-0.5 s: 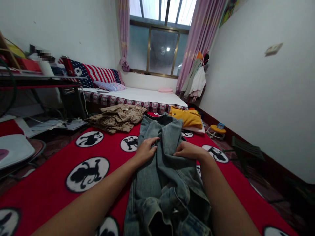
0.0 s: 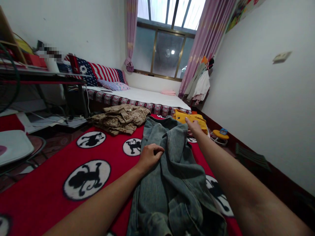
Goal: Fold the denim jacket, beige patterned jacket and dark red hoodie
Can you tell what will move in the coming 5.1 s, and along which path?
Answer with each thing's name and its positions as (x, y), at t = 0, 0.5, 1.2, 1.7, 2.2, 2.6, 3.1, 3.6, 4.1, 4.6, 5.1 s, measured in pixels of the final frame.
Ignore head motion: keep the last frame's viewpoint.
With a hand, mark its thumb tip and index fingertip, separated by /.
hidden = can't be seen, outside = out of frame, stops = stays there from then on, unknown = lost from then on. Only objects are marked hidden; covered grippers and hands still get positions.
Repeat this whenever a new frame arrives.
blue denim jacket: (170, 177) (165, 167) (170, 189) (176, 194) (178, 193) (174, 187) (177, 200) (174, 193) (173, 186) (174, 191) (172, 126)
left hand: (162, 152)/(165, 152) (155, 150)/(160, 151) (154, 148)/(159, 147) (154, 147)/(160, 145) (183, 158)/(182, 152) (144, 170)/(159, 168) (167, 207)/(189, 189) (137, 212)/(164, 213) (138, 199)/(161, 202) (147, 198)/(157, 200) (152, 119)/(148, 116)

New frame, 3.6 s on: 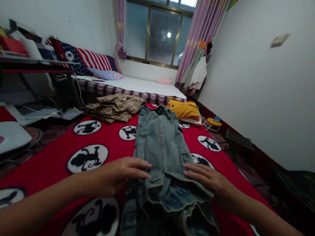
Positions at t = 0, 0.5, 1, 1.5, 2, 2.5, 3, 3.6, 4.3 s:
blue denim jacket: (163, 165) (163, 161) (164, 165) (163, 111) (158, 126) (158, 126) (158, 126) (160, 124) (155, 126)
left hand: (131, 179)/(153, 178) (133, 172)/(152, 173) (140, 170)/(149, 172) (143, 105)/(140, 102) (154, 127)/(151, 121) (154, 126)/(151, 120) (154, 126)/(151, 120) (147, 109)/(150, 106) (150, 121)/(147, 116)
right hand: (198, 188)/(183, 175) (194, 192)/(177, 171) (191, 186)/(181, 181) (190, 103)/(193, 101) (164, 126)/(166, 122) (165, 126)/(166, 123) (169, 125)/(176, 121) (176, 114)/(175, 109) (159, 120)/(162, 116)

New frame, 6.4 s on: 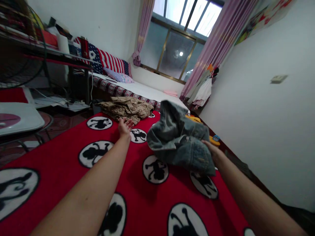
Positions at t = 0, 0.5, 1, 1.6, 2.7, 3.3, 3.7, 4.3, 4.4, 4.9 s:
blue denim jacket: (175, 139) (181, 148) (180, 149) (181, 149) (180, 149) (180, 149) (179, 148) (179, 147) (180, 148) (181, 148)
left hand: (119, 119)/(127, 118) (139, 121)/(140, 123) unknown

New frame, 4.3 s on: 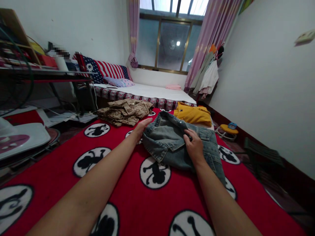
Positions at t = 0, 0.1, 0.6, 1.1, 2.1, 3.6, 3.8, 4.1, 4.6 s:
right hand: (185, 135)/(183, 130) (184, 135)/(181, 131) (182, 136)/(179, 135) stops

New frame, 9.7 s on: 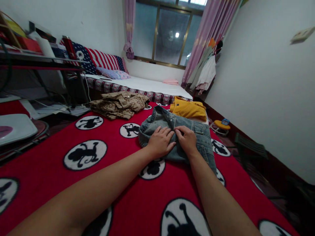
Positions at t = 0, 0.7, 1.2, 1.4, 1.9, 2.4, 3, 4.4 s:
blue denim jacket: (177, 138) (174, 137) (175, 138) (175, 138) (170, 105) (187, 102) stops
left hand: (176, 143)/(175, 132) (152, 122)/(151, 120) (140, 122)/(141, 121) (140, 123)/(141, 122) (139, 123)/(141, 122) (140, 124)/(143, 123) (142, 124)/(144, 125) (143, 125)/(145, 126)
right hand: (177, 130)/(173, 130) (189, 130)/(191, 128) unknown

